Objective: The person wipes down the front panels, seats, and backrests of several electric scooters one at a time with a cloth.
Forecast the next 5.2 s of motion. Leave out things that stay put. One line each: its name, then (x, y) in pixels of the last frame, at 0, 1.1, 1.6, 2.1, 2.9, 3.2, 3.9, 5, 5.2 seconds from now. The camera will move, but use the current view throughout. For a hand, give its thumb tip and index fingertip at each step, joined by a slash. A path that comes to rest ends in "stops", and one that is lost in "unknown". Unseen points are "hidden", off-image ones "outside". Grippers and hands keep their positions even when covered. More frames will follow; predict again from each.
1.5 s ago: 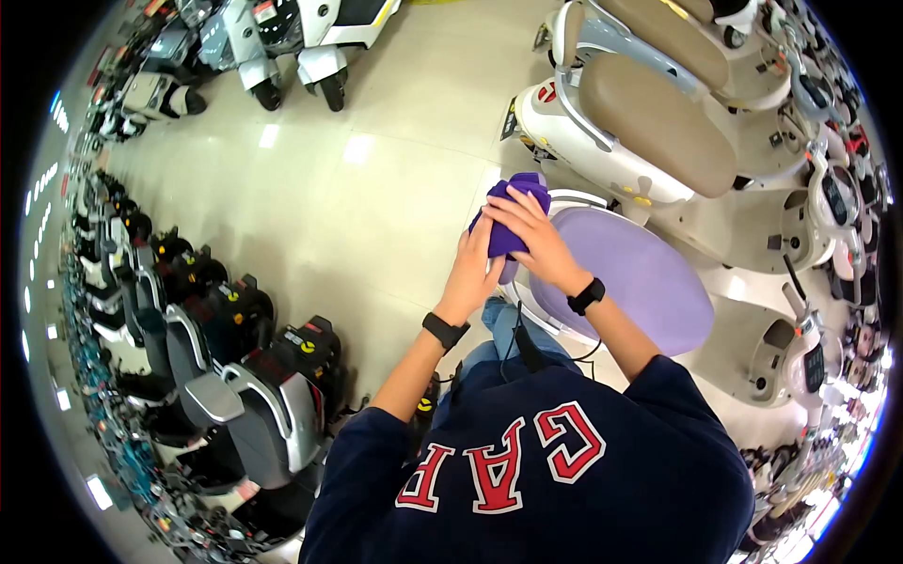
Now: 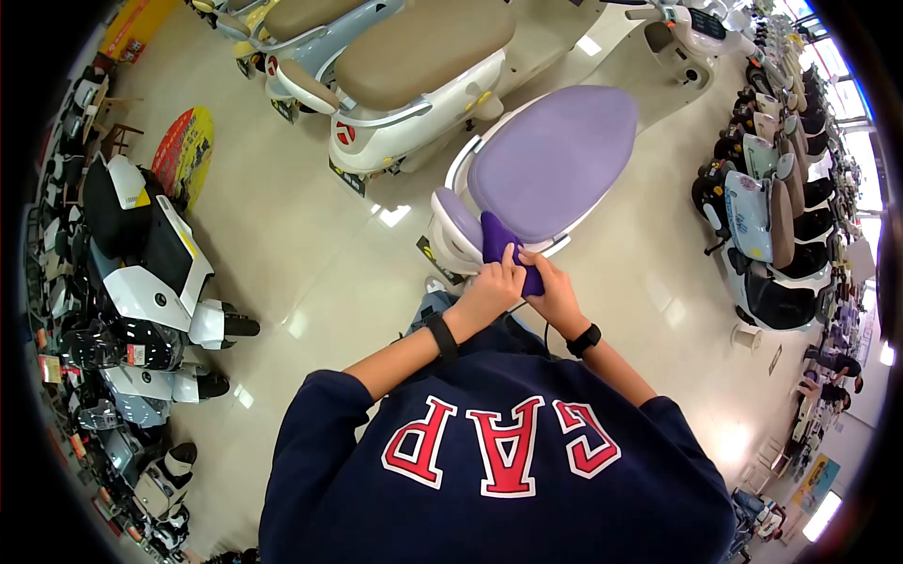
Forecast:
purple cloth: (508, 254) (420, 208) (380, 202) (393, 155) (478, 136) (473, 141) (453, 200) (421, 110) (432, 82)
left hand: (500, 278)/(504, 267) (396, 214)/(415, 200) (363, 215)/(380, 197) (383, 154)/(402, 147) (458, 136)/(484, 126) (446, 143)/(482, 136) (438, 204)/(469, 203) (417, 98)/(430, 95) (425, 86)/(439, 80)
right hand: (526, 291)/(524, 255) (403, 234)/(422, 202) (380, 223)/(393, 205) (388, 173)/(408, 165) (464, 134)/(478, 126) (459, 147)/(477, 139) (439, 215)/(459, 206) (416, 116)/(432, 108) (428, 97)/(444, 78)

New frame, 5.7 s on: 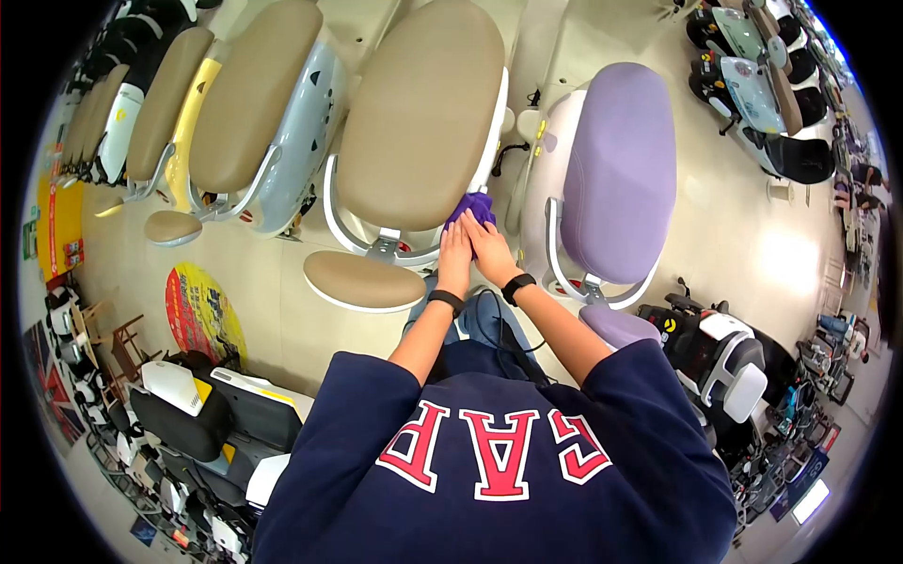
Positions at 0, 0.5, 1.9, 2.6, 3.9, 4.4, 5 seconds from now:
purple cloth: (471, 216) (420, 257) (341, 313) (306, 287) (342, 319) (272, 272) (277, 224)
left hand: (463, 244)/(461, 218) (410, 296)/(410, 267) (345, 345)/(330, 309) (313, 313)/(295, 275) (325, 314)/(347, 311) (263, 278)/(278, 272) (265, 221)/(282, 213)
right hand: (478, 250)/(463, 215) (430, 288)/(406, 258) (368, 339)/(327, 318) (314, 316)/(285, 288) (324, 333)/(355, 306) (274, 296)/(283, 259) (275, 234)/(281, 213)

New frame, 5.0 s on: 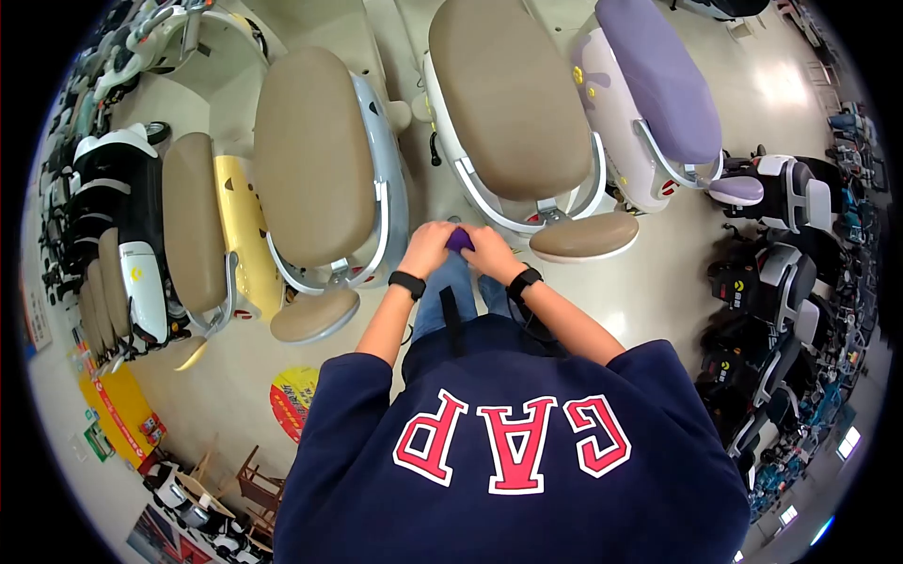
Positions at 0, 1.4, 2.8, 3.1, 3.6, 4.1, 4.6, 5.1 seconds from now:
purple cloth: (459, 240) (520, 220) (417, 152) (421, 46) (469, 37) (485, 79) (501, 124) (507, 152)
left hand: (440, 245)/(456, 228) (513, 243)/(531, 214) (393, 129)/(407, 115) (402, 32)/(414, 25) (460, 67)/(466, 37) (472, 115)/(481, 77) (485, 156)/(498, 124) (490, 175)/(501, 164)
right hand: (464, 249)/(457, 227) (529, 247)/(533, 222) (412, 131)/(409, 126) (416, 33)/(418, 30) (484, 59)/(466, 33) (500, 107)/(483, 75) (513, 155)/(500, 125) (516, 178)/(514, 170)

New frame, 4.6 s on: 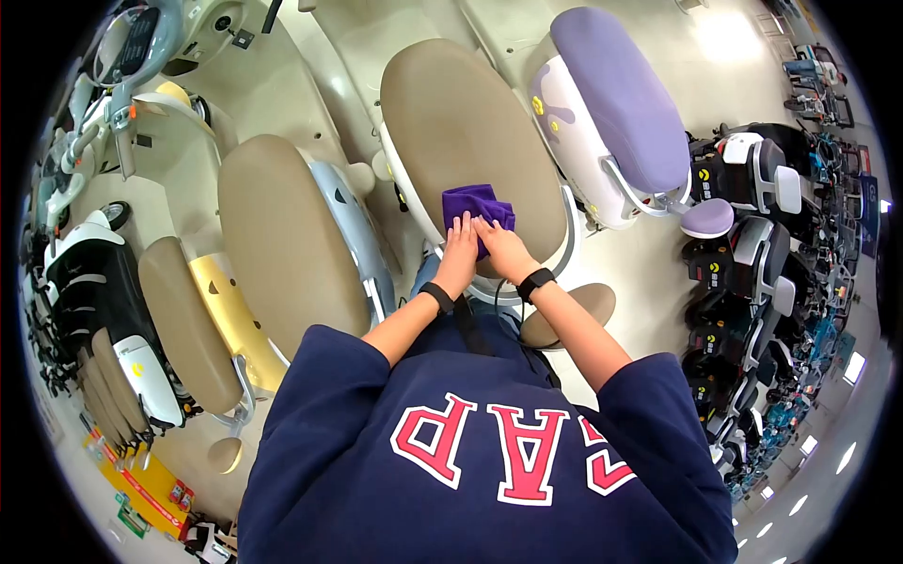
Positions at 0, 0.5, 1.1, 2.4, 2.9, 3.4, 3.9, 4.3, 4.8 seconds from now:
purple cloth: (477, 217) (488, 251) (487, 152) (486, 123) (445, 75) (514, 151) (547, 218) (535, 193) (432, 104)
left hand: (466, 253)/(473, 219) (475, 277)/(483, 262) (459, 183)/(483, 148) (460, 139)/(479, 116) (418, 103)/(440, 70) (497, 175)/(511, 146) (531, 239)/(549, 220) (512, 208)/(534, 189) (414, 131)/(421, 101)
right hand: (493, 249)/(477, 220) (501, 278)/(496, 267) (493, 180)/(488, 147) (466, 161)/(485, 119) (446, 110)/(444, 72) (514, 191)/(515, 148) (527, 263)/(549, 225) (499, 228)/(538, 195) (423, 151)/(431, 103)

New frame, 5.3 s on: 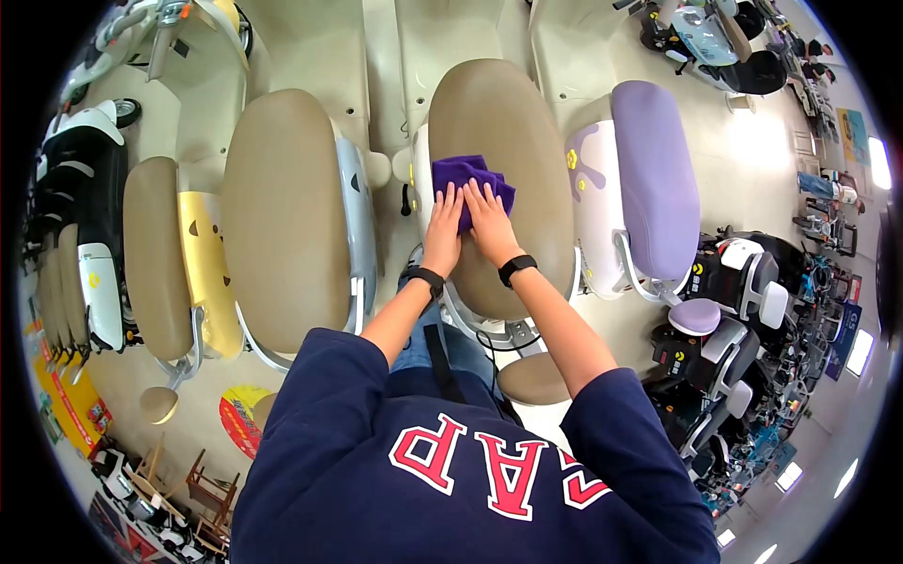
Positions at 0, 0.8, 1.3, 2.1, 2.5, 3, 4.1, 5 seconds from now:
purple cloth: (471, 190) (414, 393) (338, 458) (272, 440) (300, 452) (299, 455) (256, 255) (236, 251)
left hand: (453, 232)/(462, 188) (406, 406)/(409, 391) (340, 467)/(342, 461) (264, 447)/(246, 439) (310, 453)/(298, 452) (282, 456)/(276, 453) (245, 289)/(240, 262) (246, 289)/(231, 261)
right hand: (474, 228)/(466, 186) (415, 389)/(415, 380) (359, 462)/(343, 447) (265, 442)/(250, 434) (322, 457)/(299, 458) (303, 450)/(280, 445) (272, 280)/(247, 255) (255, 265)/(223, 256)

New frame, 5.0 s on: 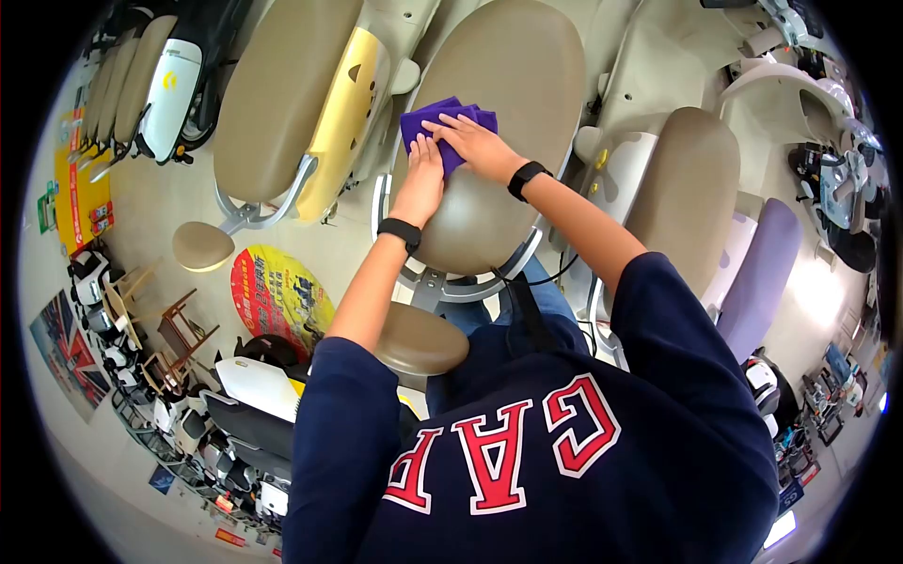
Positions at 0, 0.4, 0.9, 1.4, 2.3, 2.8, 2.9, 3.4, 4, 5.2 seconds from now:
purple cloth: (446, 133) (461, 226) (508, 173) (504, 100) (515, 92) (445, 109) (428, 126) (442, 112) (538, 171) (386, 378)
left hand: (430, 177)/(430, 138) (441, 263)/(445, 233) (507, 214)/(499, 181) (482, 139)/(481, 102) (505, 122)/(500, 90) (429, 146)/(424, 116) (413, 166)/(405, 139) (441, 152)/(425, 115) (526, 197)/(530, 166) (366, 388)/(377, 381)
right hand: (459, 159)/(430, 129) (477, 273)/(448, 234) (526, 193)/(506, 177) (511, 130)/(493, 98) (536, 119)/(513, 88) (464, 135)/(427, 104) (443, 152)/(405, 129) (466, 130)/(431, 113) (554, 211)/(538, 172) (400, 391)/(393, 375)

